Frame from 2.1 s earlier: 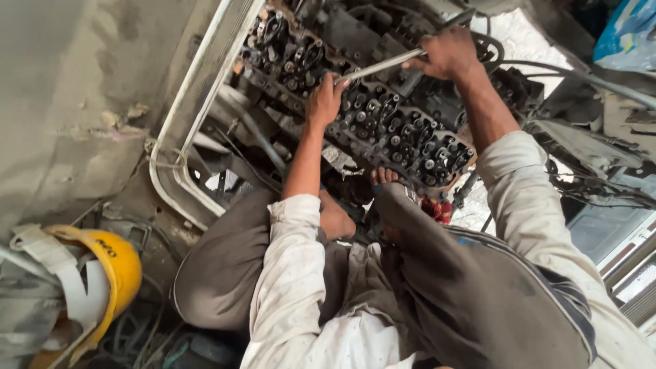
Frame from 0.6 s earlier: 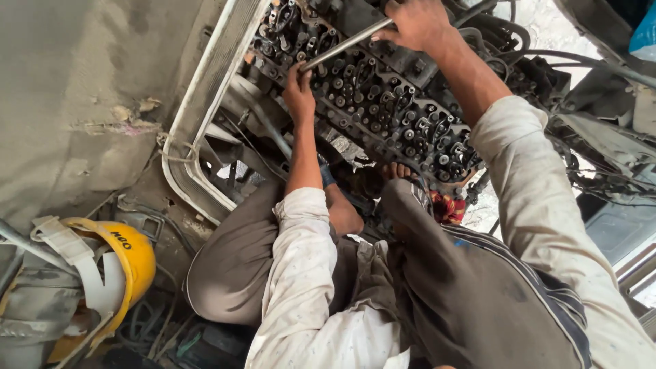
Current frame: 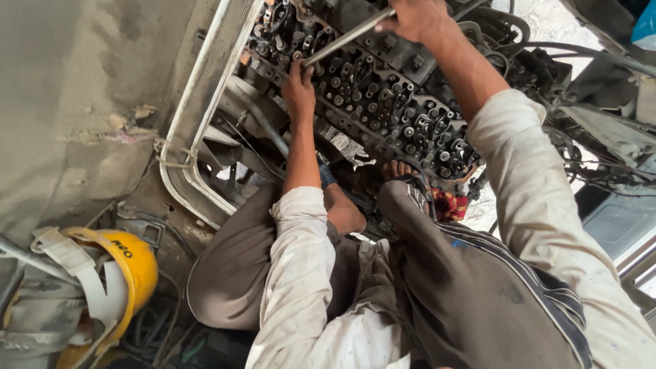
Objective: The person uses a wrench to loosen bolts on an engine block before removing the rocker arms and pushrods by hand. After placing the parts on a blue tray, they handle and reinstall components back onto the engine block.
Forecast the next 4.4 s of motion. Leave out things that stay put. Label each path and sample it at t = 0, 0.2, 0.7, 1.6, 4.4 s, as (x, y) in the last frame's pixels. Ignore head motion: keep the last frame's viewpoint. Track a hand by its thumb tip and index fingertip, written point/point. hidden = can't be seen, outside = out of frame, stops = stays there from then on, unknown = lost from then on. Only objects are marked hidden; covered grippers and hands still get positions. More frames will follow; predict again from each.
long steel socket wrench: (356, 33) (362, 58) (360, 59) (353, 79) outside
left hand: (309, 67)/(304, 62) (308, 68)/(305, 62) (306, 73)/(303, 66) (305, 70)/(303, 63) (313, 24)/(306, 21)
right hand: (378, 30)/(396, 10) (386, 62)/(408, 47) (377, 69)/(406, 59) (371, 88)/(397, 89) unknown

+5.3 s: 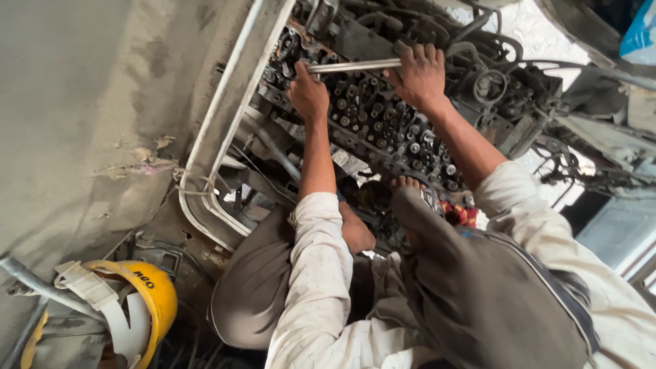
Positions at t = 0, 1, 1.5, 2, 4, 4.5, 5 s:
long steel socket wrench: (361, 66) (302, 42) (309, 53) (311, 66) (288, 3) (294, 10) (306, 36)
left hand: (310, 73)/(307, 68) (260, 70)/(257, 66) (264, 75)/(260, 71) (262, 75)/(263, 70) (252, 57)/(246, 53) (256, 57)/(247, 57) (255, 65)/(253, 68)
right hand: (386, 71)/(405, 51) (330, 32)/(337, 23) (341, 60)/(354, 45) (331, 72)/(353, 68) unknown

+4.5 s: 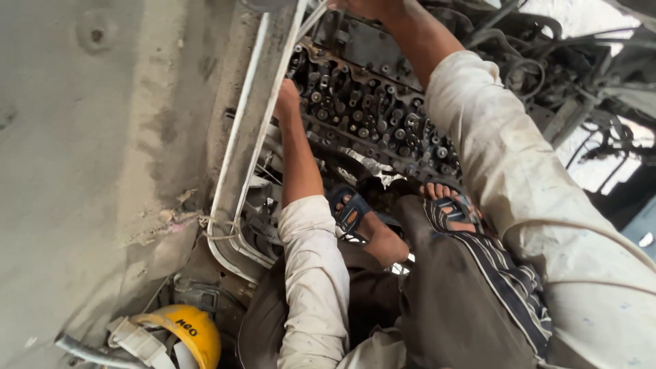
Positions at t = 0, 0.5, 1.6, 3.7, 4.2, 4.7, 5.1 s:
long steel socket wrench: (313, 18) (326, 43) (328, 64) hidden hidden hidden hidden
left hand: (276, 72)/(266, 73) (275, 79)/(273, 82) (277, 73)/(270, 74) (452, 214)/(460, 179) (453, 219)/(460, 180) (432, 214)/(434, 179) (421, 211)/(424, 179)

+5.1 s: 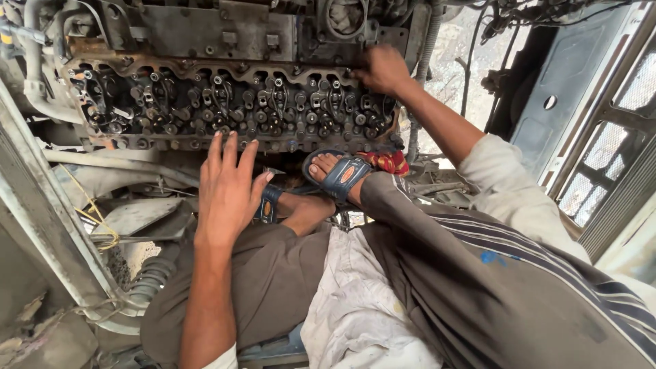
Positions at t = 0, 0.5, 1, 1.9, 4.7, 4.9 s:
dark metal rocker arm: hidden hidden hidden hidden outside (387, 55)
left hand: (268, 174)/(252, 140) (275, 181)/(260, 144) (278, 186)/(263, 146) (278, 177)/(267, 139) outside (368, 52)/(388, 16)
right hand: (354, 72)/(360, 64) (342, 72)/(348, 62) (364, 77)/(368, 72) (372, 60)/(381, 68) outside (413, 26)/(404, 20)

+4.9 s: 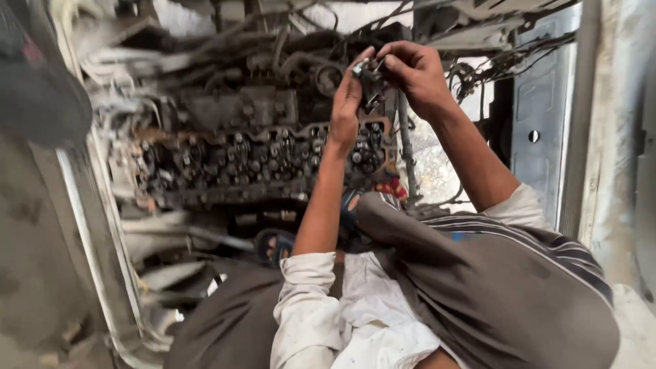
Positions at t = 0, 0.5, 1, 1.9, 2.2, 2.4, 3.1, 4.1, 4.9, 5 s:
dark metal rocker arm: (370, 80) (356, 123) (338, 152) (347, 140) (371, 148) (367, 143) (375, 144) (386, 153) stops
left hand: (354, 78)/(366, 53) (353, 130)/(355, 108) (336, 154)/(340, 140) (346, 150)/(341, 137) (373, 156)/(382, 147) (370, 148)/(373, 133) (358, 163)/(353, 145) (376, 165)/(380, 153) stops
right hand: (386, 56)/(379, 54) (368, 113)/(360, 113) (384, 116)/(381, 117) (375, 131)/(369, 126) (373, 150)/(367, 128) (380, 139)/(375, 125) (387, 143)/(385, 130) (388, 149)/(390, 142) (388, 144)/(390, 143) (389, 144)/(391, 142)

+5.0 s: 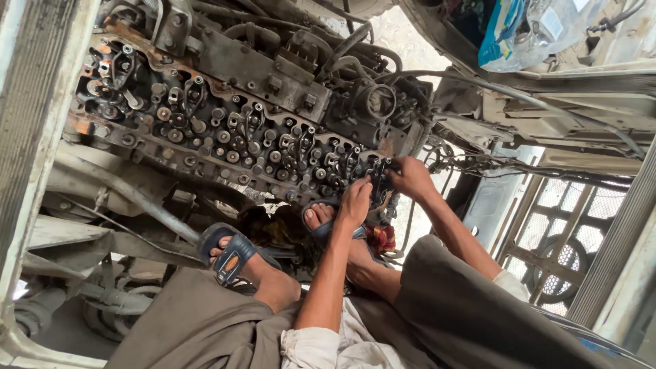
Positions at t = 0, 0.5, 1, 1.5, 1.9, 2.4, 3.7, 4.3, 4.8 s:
dark metal rocker arm: (379, 178) (375, 179) (375, 177) (375, 176) (374, 175) (385, 182) (320, 250) (296, 228) (248, 193)
left hand: (367, 183)/(369, 177) (363, 179)/(365, 172) (363, 179)/(368, 172) (353, 176)/(362, 167) (371, 183)/(366, 175) (382, 183)/(383, 179) (303, 254)/(326, 235) (279, 232)/(282, 206) (243, 197)/(255, 173)
right hand: (388, 170)/(388, 170) (379, 178)/(384, 166) (381, 171)/(381, 164) (383, 172)/(386, 164) (380, 175)/(382, 165) (398, 176)/(390, 174) (371, 181)/(376, 172) (385, 191)/(395, 169) (424, 192)/(426, 186)

